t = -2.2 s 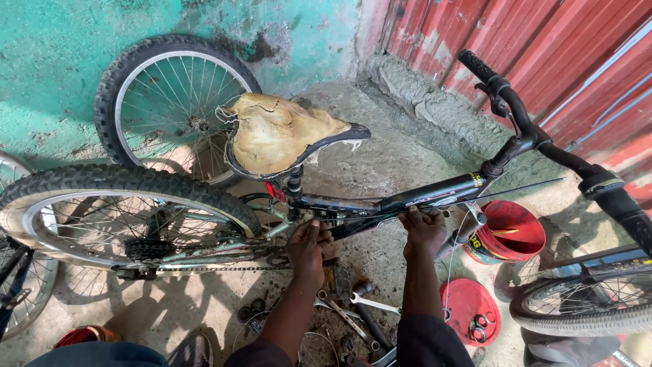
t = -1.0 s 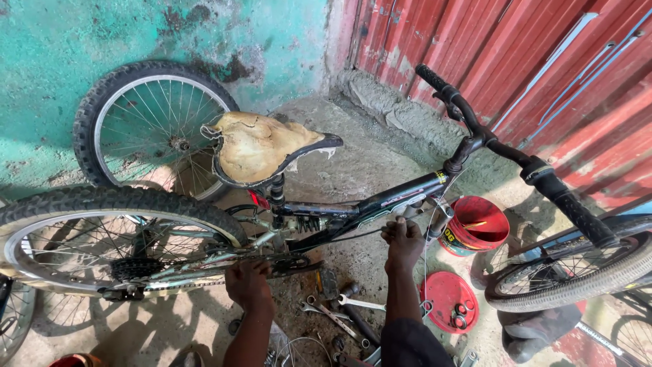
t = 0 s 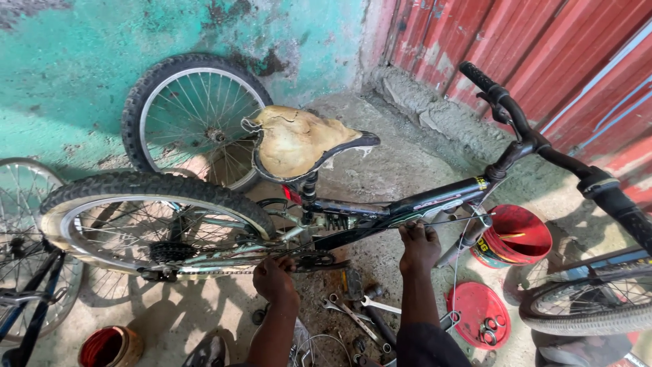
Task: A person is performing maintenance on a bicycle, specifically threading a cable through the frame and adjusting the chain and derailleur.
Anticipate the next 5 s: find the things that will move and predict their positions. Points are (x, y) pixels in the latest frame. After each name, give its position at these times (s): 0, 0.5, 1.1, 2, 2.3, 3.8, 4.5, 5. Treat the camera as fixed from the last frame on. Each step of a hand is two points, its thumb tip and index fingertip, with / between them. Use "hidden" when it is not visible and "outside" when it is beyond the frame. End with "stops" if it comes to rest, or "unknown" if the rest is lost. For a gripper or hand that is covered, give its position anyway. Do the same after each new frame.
black cable housing: (362, 233) (365, 236) (363, 233) (357, 254) (345, 278) (339, 279) (341, 256) (377, 227)
left hand: (267, 259)/(270, 259) (270, 264)/(276, 263) (283, 264)/(290, 264) (289, 255)/(297, 253) (282, 276)/(290, 275) (287, 279)/(296, 278) (284, 260)/(294, 258) (302, 248)/(312, 247)
right hand: (422, 224)/(420, 225) (418, 225)/(417, 226) (407, 223)/(403, 226) (415, 229)/(424, 210) (371, 248)/(376, 229) (351, 237)/(357, 218) (356, 264)/(355, 260) (412, 229)/(426, 225)

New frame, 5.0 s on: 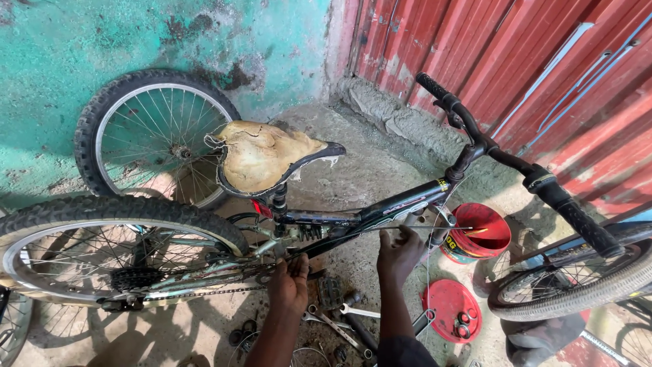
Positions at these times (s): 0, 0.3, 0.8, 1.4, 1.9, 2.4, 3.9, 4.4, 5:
black cable housing: (351, 234) (354, 242) (335, 257) (334, 259) (333, 268) (333, 266) (374, 231) (396, 228) (360, 228)
left hand: (278, 261)/(288, 259) (273, 269)/(281, 266) (259, 269)/(265, 266) (265, 278)/(274, 280) (259, 287)/(270, 287) (250, 303)/(264, 316) (312, 238)/(320, 239) (309, 233)/(309, 240) (310, 233)/(310, 232)
right hand: (384, 233)/(398, 229) (403, 231)/(402, 229) (385, 235)/(382, 240) (370, 240)/(360, 241) (362, 243)/(352, 249) (352, 249)/(342, 252) (403, 227)/(391, 227) (398, 225)/(391, 224) (375, 224)/(376, 225)

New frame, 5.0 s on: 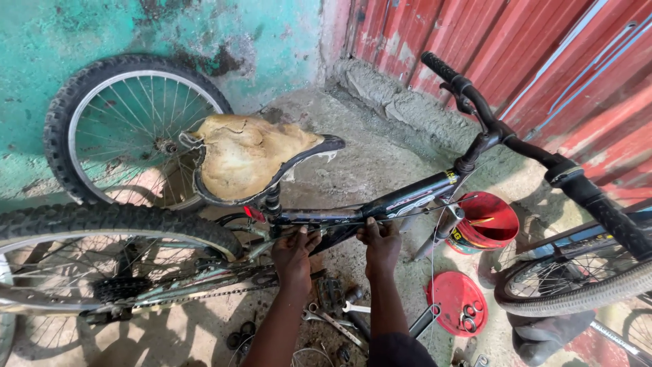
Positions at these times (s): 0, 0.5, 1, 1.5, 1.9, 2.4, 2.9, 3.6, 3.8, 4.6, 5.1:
black cable housing: (357, 223) (365, 229) (361, 231) (362, 232) (363, 229) (365, 231) (368, 233) (360, 236) (363, 240) stops
left hand: (302, 230)/(303, 229) (303, 234)/(301, 229) (305, 239)/(303, 229) (303, 240)/(303, 231) (304, 231)/(304, 229) (305, 232)/(305, 229) (301, 233)/(302, 228) (305, 233)/(300, 222) (311, 239)/(306, 227) (313, 241)/(302, 225) (316, 243)/(304, 226)
right hand: (372, 220)/(374, 219) (387, 223)/(393, 211) (333, 229)/(323, 224) (324, 228)/(311, 230) (376, 230)/(364, 230) (399, 226)/(393, 220) (402, 218)/(395, 211) (402, 235)/(394, 219) (403, 233)/(393, 218) (410, 217)/(396, 210) (411, 215)/(398, 208)

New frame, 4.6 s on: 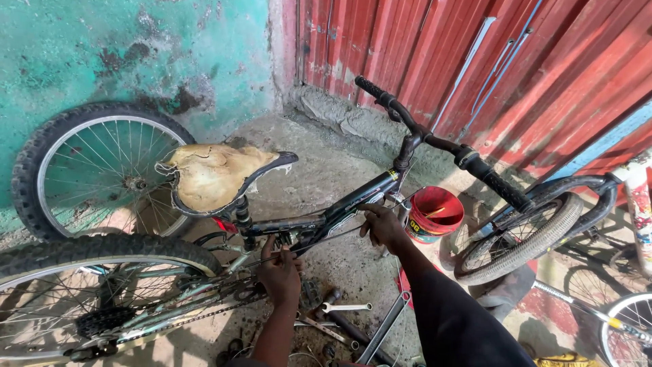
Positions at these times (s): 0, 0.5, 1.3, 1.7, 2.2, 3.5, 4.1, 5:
right hand: (369, 214)/(357, 210) (370, 212)/(358, 208) (454, 163)/(453, 149) (465, 165)/(464, 169) (370, 214)/(358, 209) (358, 216)/(354, 209) stops

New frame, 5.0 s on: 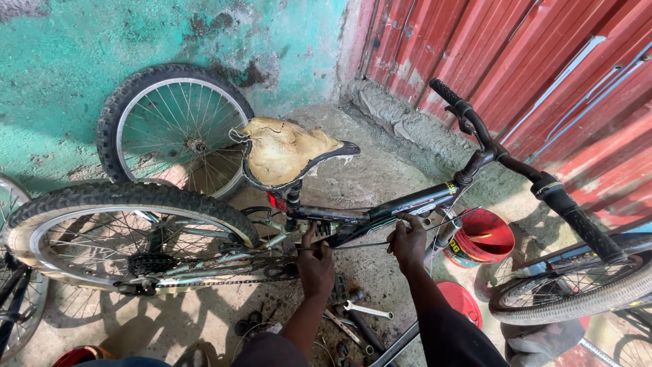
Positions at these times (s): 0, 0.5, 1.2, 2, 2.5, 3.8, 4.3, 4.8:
right hand: (402, 223)/(397, 217) (404, 222)/(397, 216) (412, 224)/(398, 217) (346, 228)/(330, 228) (393, 227)/(384, 220) (374, 226)/(379, 221) (417, 237)/(418, 238) (417, 229)/(411, 226)

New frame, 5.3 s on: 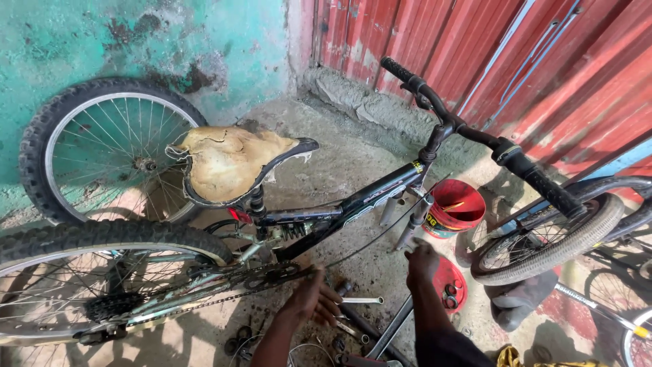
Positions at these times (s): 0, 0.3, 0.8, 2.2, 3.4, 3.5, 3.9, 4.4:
black cable housing: (351, 255) (339, 241) (314, 266) stops
thin silver inner cable: (393, 238) (385, 232) (370, 220) (375, 198) (414, 191) (421, 191) (480, 218) (484, 211)
left hand: (319, 264)/(339, 299) (376, 297)/(381, 297) (335, 231)/(341, 247) (335, 189)/(352, 200) (354, 223)/(360, 218) (352, 219)/(357, 213) (358, 214)/(359, 207) (358, 212)/(359, 207)
right hand: (417, 245)/(410, 239) (432, 196)/(431, 202) (339, 214)/(339, 213) (381, 186)/(371, 197) (417, 198)/(406, 198) (420, 194)/(407, 195) (410, 187)/(399, 190) (416, 185)/(403, 187)

